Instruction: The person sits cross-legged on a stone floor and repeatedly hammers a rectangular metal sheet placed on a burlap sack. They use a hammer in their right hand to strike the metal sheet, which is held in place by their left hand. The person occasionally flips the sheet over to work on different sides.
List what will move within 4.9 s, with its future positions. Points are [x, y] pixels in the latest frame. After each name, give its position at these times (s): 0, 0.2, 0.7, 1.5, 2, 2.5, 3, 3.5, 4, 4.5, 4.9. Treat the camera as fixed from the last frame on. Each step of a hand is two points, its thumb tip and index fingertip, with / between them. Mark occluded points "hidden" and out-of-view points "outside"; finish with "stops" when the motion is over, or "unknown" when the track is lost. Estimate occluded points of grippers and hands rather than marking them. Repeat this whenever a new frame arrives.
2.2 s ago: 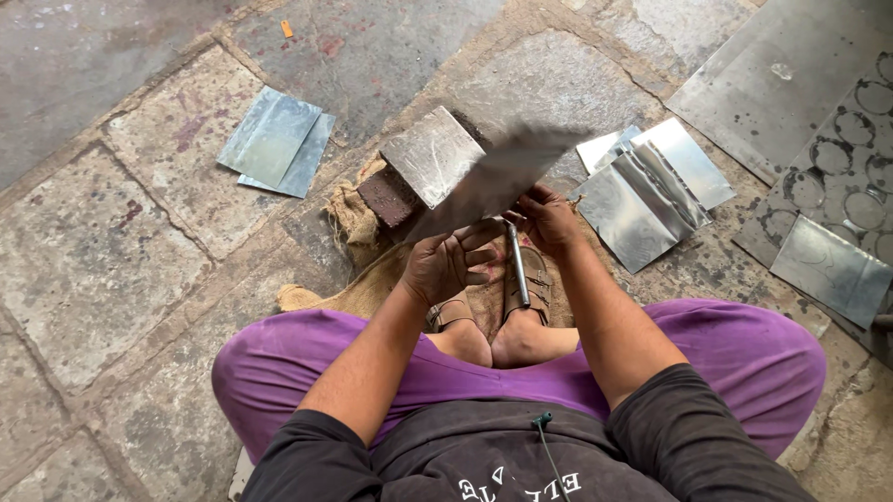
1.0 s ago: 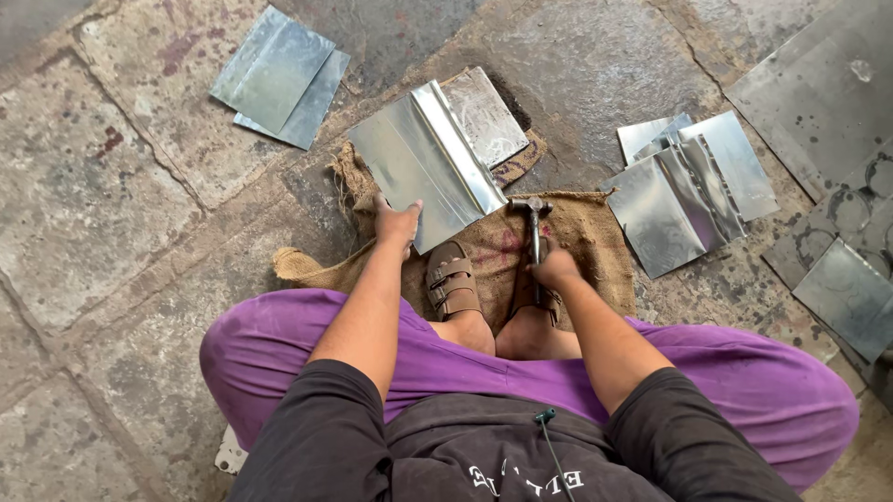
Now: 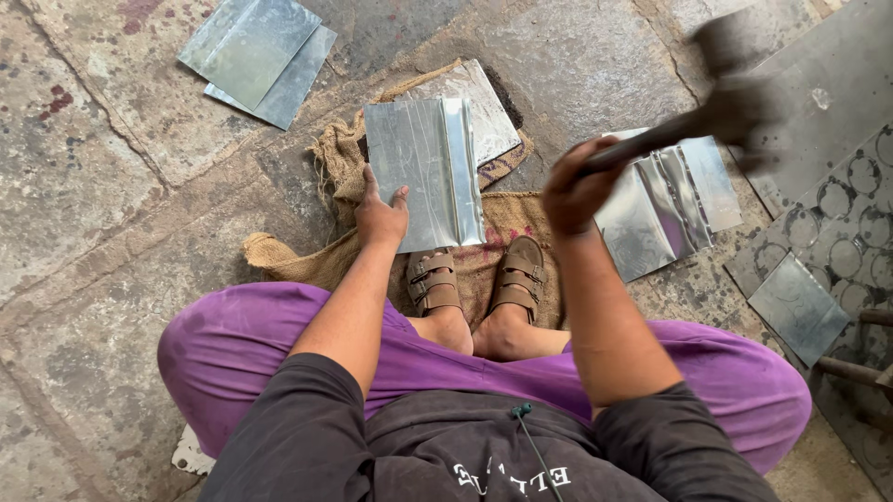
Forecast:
metal hammer: [677, 128] [487, 137] [648, 121] [531, 129] [786, 107] [600, 52] [508, 122] [846, 145] [629, 38] [520, 144] [851, 107]
left hand: [407, 186]/[361, 162] [408, 186]/[362, 161] [413, 191]/[370, 166] [406, 194]/[367, 175] [405, 190]/[364, 167] [401, 191]/[362, 167] [400, 188]/[363, 168] [402, 189]/[365, 166] [396, 194]/[363, 180] [401, 191]/[366, 170] [405, 196]/[375, 173]
right hand: [580, 144]/[585, 141] [509, 183]/[514, 169] [581, 175]/[560, 161] [526, 166]/[522, 171] [689, 166]/[657, 136] [590, 134]/[567, 154] [513, 176]/[507, 190] [818, 200]/[773, 138] [624, 79]/[590, 121] [510, 165]/[505, 183] outside/[830, 100]

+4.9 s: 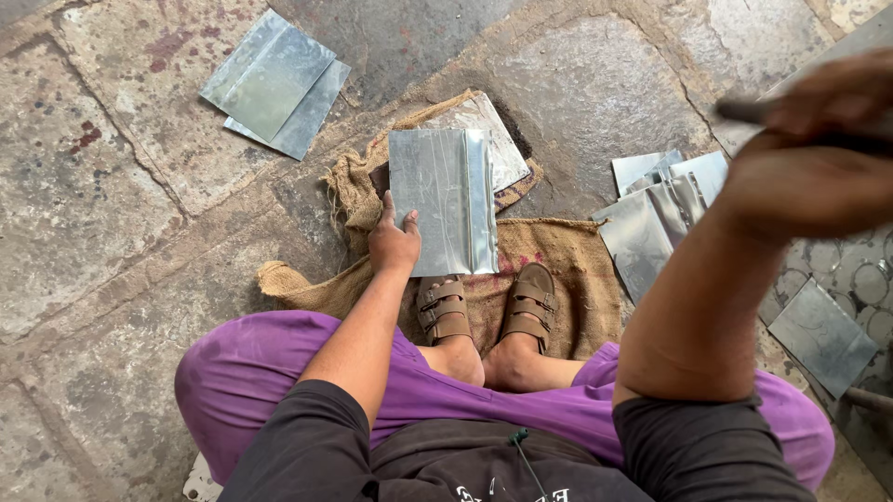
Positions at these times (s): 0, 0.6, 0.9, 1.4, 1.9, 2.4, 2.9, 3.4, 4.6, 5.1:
creased rectangular metal sheet: [442, 202] [441, 203] [442, 200] [445, 194] [443, 198] [446, 195] [446, 197] [447, 196] [451, 184] [452, 190]
metal hammer: [844, 131] [716, 45] [827, 186] [706, 129] [532, 113] [747, 181] [726, 94] [518, 94] [531, 128] [795, 64]
left hand: [415, 213]/[386, 191] [413, 211]/[383, 188] [412, 210]/[385, 187] [414, 208]/[369, 182] [410, 210]/[360, 184] [413, 206]/[365, 184] [413, 211]/[381, 178] [415, 209]/[373, 184] [418, 202]/[391, 180] [419, 201]/[391, 175]
right hand: outside/[829, 119] [672, 102]/[644, 108] [658, 158]/[639, 153] [765, 73]/[707, 93] [543, 158]/[534, 167] [573, 153]/[555, 165] [811, 42]/[763, 51] [533, 147]/[534, 163] [527, 172]/[521, 177] [846, 61]/[808, 39]

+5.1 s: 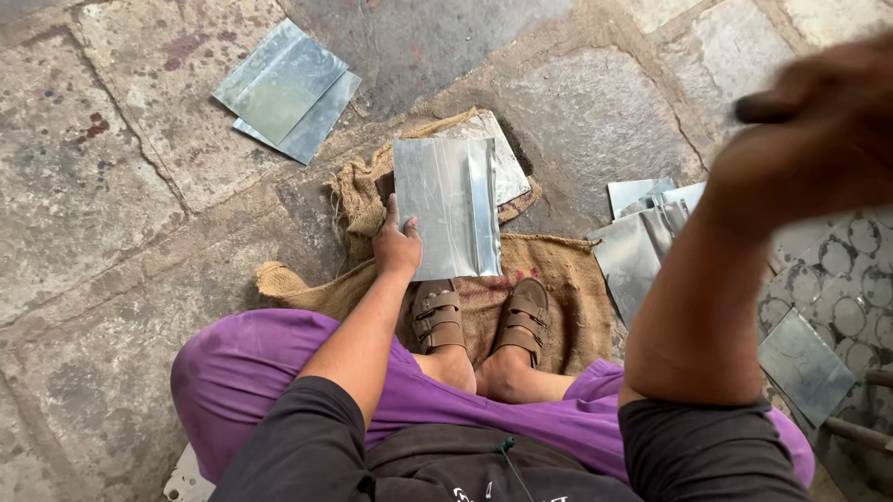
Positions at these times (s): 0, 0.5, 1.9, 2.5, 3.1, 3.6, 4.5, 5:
metal hammer: [767, 109] [598, 75] [552, 90] [518, 157] [532, 192] [786, 136] [553, 185] [750, 150]
left hand: [413, 217]/[388, 190] [412, 221]/[386, 194] [413, 217]/[378, 192] [408, 219]/[389, 197] [413, 211]/[394, 188] [409, 215]/[397, 195] [405, 214]/[397, 200] [399, 215]/[399, 208]
right hand: [810, 109]/[778, 88] [588, 144]/[573, 161] [555, 159]/[561, 181] [519, 209]/[515, 207] [525, 218]/[516, 220] [844, 164]/[809, 147] [539, 226]/[537, 222] [789, 150]/[762, 148]

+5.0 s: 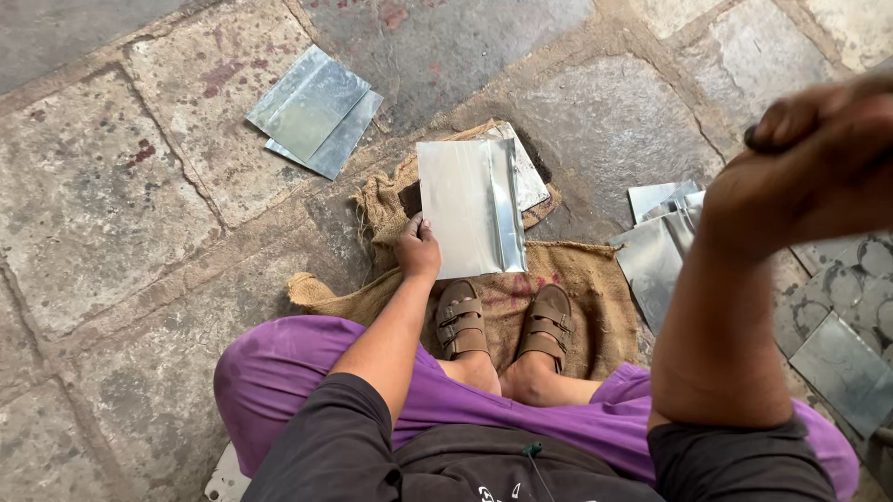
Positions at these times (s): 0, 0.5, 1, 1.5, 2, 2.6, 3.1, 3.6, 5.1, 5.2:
creased rectangular metal sheet: [470, 208] [468, 207] [464, 208] [471, 199] [466, 201] [463, 209] [465, 200] [469, 195] [467, 189] [463, 182]
metal hammer: [760, 137] [676, 86] [518, 200] [818, 192] [740, 62] [595, 88] [535, 192] [791, 256] [590, 189] [519, 199]
left hand: [424, 221]/[424, 215] [422, 221]/[424, 223] [422, 218]/[422, 220] [443, 225]/[434, 230] [440, 222]/[434, 239] [435, 227]/[425, 243] [438, 221]/[426, 233] [452, 228]/[438, 222] [455, 231]/[445, 229] [453, 227]/[444, 227]
right hand: [799, 134]/[773, 134] [629, 169]/[612, 169] [552, 212]/[545, 230] [668, 166]/[645, 163] [711, 111]/[687, 119] [608, 147]/[591, 163] [556, 210]/[542, 219] [640, 183]/[628, 182] [568, 211]/[558, 209] [539, 221]/[535, 226]

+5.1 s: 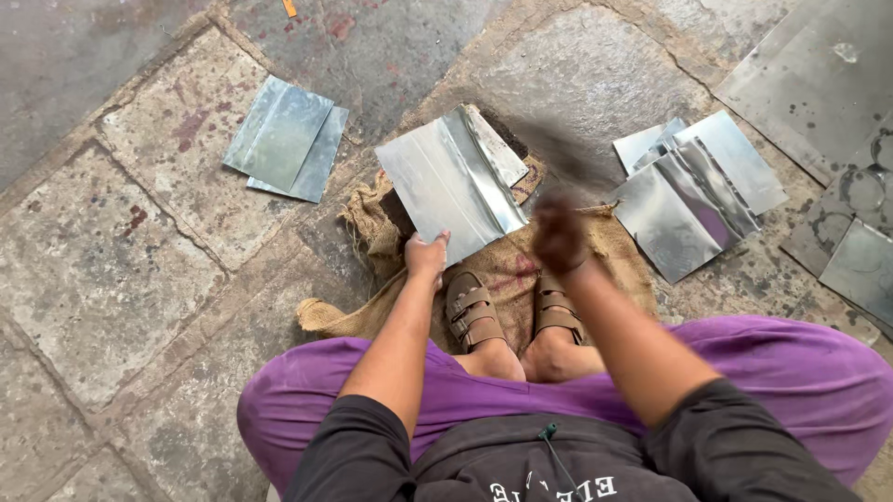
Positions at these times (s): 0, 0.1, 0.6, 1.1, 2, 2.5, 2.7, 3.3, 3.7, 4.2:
creased rectangular metal sheet: [449, 185] [444, 180] [450, 175] [453, 175] [447, 173] [447, 177] [447, 176] [441, 177] [440, 174] [438, 165]
metal hammer: [558, 160] [493, 186] [780, 213] outside [796, 173] [676, 23] [783, 178] [796, 76] [547, 115] [545, 167]
left hand: [446, 229]/[437, 229] [443, 226]/[436, 227] [439, 223]/[435, 226] [450, 227]/[443, 222] [443, 221]/[437, 219] [438, 224]/[434, 223] [438, 224]/[433, 221] [435, 224]/[431, 222] [435, 222]/[428, 222] [433, 218]/[419, 217]
right hand: [539, 188]/[531, 188] [518, 203]/[517, 209] [616, 167]/[600, 152] [697, 85]/[657, 103] [627, 156]/[616, 153] [614, 120]/[596, 130] [602, 158]/[590, 152] [744, 110]/[703, 84] [560, 181]/[563, 190] [533, 206]/[540, 198]

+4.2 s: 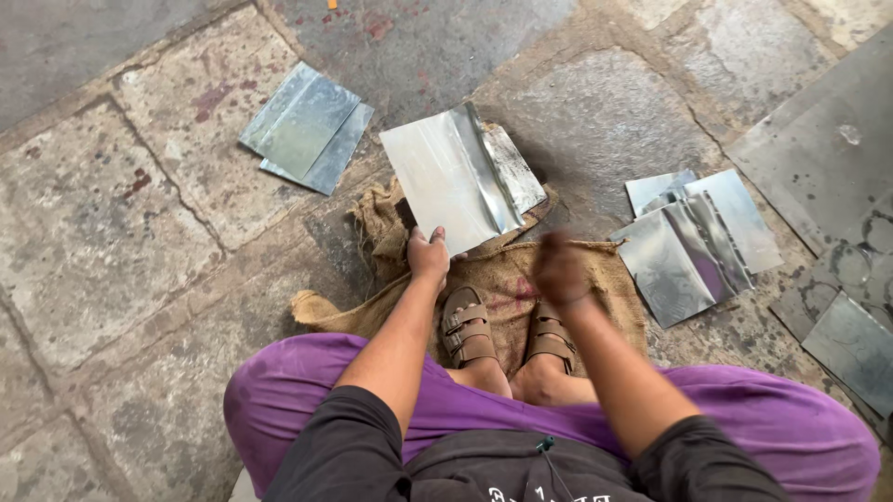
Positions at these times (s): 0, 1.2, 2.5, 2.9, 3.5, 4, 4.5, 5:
metal hammer: [558, 195] [832, 190] [849, 144] [531, 175] [518, 223] [770, 266] [789, 136] [549, 145]
right hand: [542, 231]/[549, 224] [691, 191]/[669, 180] [735, 175]/[705, 163] [548, 242]/[552, 235] [540, 255]/[544, 254] [609, 226]/[598, 227] [806, 150]/[746, 145] [560, 218]/[552, 224]

